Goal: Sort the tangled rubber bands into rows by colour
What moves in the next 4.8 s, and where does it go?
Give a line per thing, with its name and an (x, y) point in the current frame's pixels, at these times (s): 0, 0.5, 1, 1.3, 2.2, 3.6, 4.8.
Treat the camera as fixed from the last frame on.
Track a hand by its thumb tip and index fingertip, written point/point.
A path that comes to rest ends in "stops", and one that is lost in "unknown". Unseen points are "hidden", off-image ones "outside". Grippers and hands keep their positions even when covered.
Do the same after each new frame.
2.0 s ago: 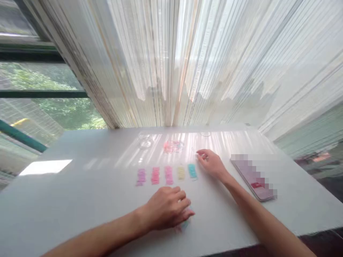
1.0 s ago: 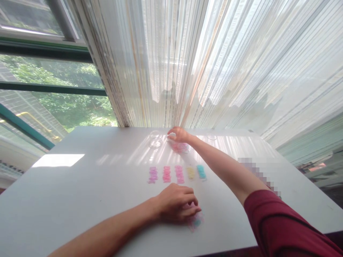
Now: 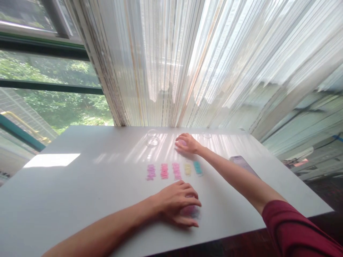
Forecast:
left hand: (198, 227)/(200, 210) (197, 223)/(201, 210) (198, 230)/(203, 208) (197, 225)/(205, 211) (199, 225)/(204, 211) (190, 189)/(192, 191) (173, 185)/(175, 185)
right hand: (175, 145)/(174, 141) (178, 142)/(177, 141) (174, 143)/(173, 145) (180, 152)/(179, 143) (195, 146)/(194, 145) (193, 149)/(189, 148) (199, 194)/(203, 196)

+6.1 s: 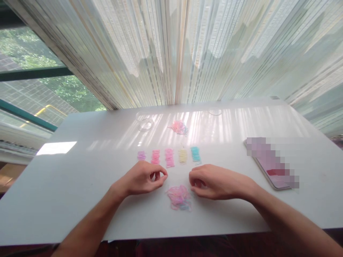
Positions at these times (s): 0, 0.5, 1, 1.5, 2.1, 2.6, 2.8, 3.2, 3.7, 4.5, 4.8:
left hand: (163, 177)/(165, 180) (163, 193)/(169, 191) (164, 186)/(169, 185) (175, 185)/(178, 180) (174, 178)/(176, 179) (171, 176)/(173, 180) (172, 176)/(174, 180) (172, 176)/(174, 178) (176, 179)/(178, 180) (173, 184)/(176, 179) (174, 185)/(177, 183)
right hand: (197, 189)/(203, 190) (198, 192)/(202, 196) (202, 189)/(205, 189) (189, 179)/(190, 184) (182, 177)/(183, 181) (181, 177)/(184, 179) (180, 179)/(181, 178) (181, 174)/(180, 176) (186, 180)/(185, 181) stops

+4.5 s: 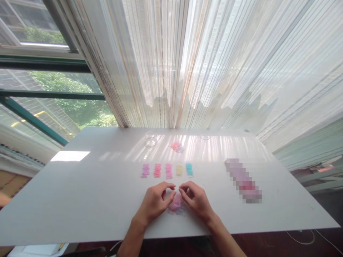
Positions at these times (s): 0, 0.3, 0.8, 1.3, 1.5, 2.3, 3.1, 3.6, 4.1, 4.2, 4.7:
teal rubber band: (177, 190) (178, 190) (177, 191) (182, 188) (191, 178) (191, 179) hidden hidden hidden hidden hidden
left hand: (172, 192)/(175, 189) (173, 193)/(175, 192) (173, 190)/(175, 193) (172, 190)/(173, 192) (171, 190)/(173, 191) (169, 194)/(171, 196) (169, 210)/(175, 201) (172, 207)/(175, 207) (173, 208)/(175, 207) (173, 207)/(175, 206) (170, 200)/(172, 192)
right hand: (182, 189)/(180, 191) (182, 190)/(180, 191) (182, 191)/(180, 192) (186, 187)/(184, 190) (194, 178)/(193, 180) (197, 181)/(194, 182) (190, 197)/(184, 194) (181, 206)/(179, 206) (185, 203)/(181, 202) (186, 201)/(183, 201) (181, 192)/(177, 194)

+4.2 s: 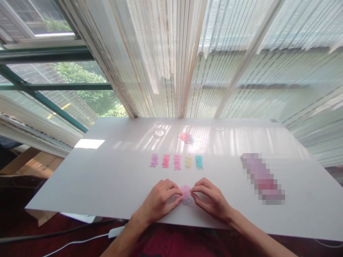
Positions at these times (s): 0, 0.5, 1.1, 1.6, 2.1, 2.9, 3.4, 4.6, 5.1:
left hand: (180, 197)/(182, 197) (178, 191)/(179, 183) (175, 183)/(177, 182) (176, 182)/(178, 182) (178, 183)/(179, 183) (176, 182)/(178, 183) stops
right hand: (194, 193)/(190, 193) (189, 185)/(185, 186) (181, 181)/(180, 183) (183, 179)/(182, 182) stops

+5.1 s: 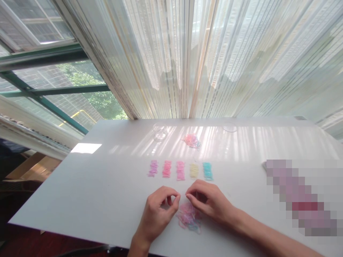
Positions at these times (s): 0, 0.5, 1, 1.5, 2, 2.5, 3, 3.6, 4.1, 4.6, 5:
purple rubber band: (183, 195) (183, 195) (185, 196) (185, 196) (184, 196) (184, 196) (173, 189) (150, 175) (149, 176) (155, 178) (162, 177)
left hand: (177, 196)/(179, 200) (177, 197)/(179, 198) (178, 198)/(180, 197) (179, 198)/(180, 198) (178, 198)/(179, 198) (178, 198)/(180, 199) (169, 191)/(171, 191) (144, 178)/(146, 178) (142, 178)/(144, 178) (149, 180)/(153, 178) (159, 178)/(160, 177)

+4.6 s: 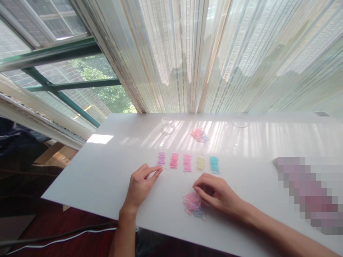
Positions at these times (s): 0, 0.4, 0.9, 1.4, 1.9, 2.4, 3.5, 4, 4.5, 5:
purple rubber band: (163, 168) (170, 167) (169, 168) (159, 165) (160, 166) (171, 170) (182, 182) (159, 165) stops
left hand: (159, 170)/(161, 168) (168, 169)/(168, 168) (166, 170)/(167, 169) (156, 166)/(157, 165) (157, 166)/(157, 167) (169, 172)/(169, 172) (177, 182)/(177, 182) (156, 167)/(155, 166) stops

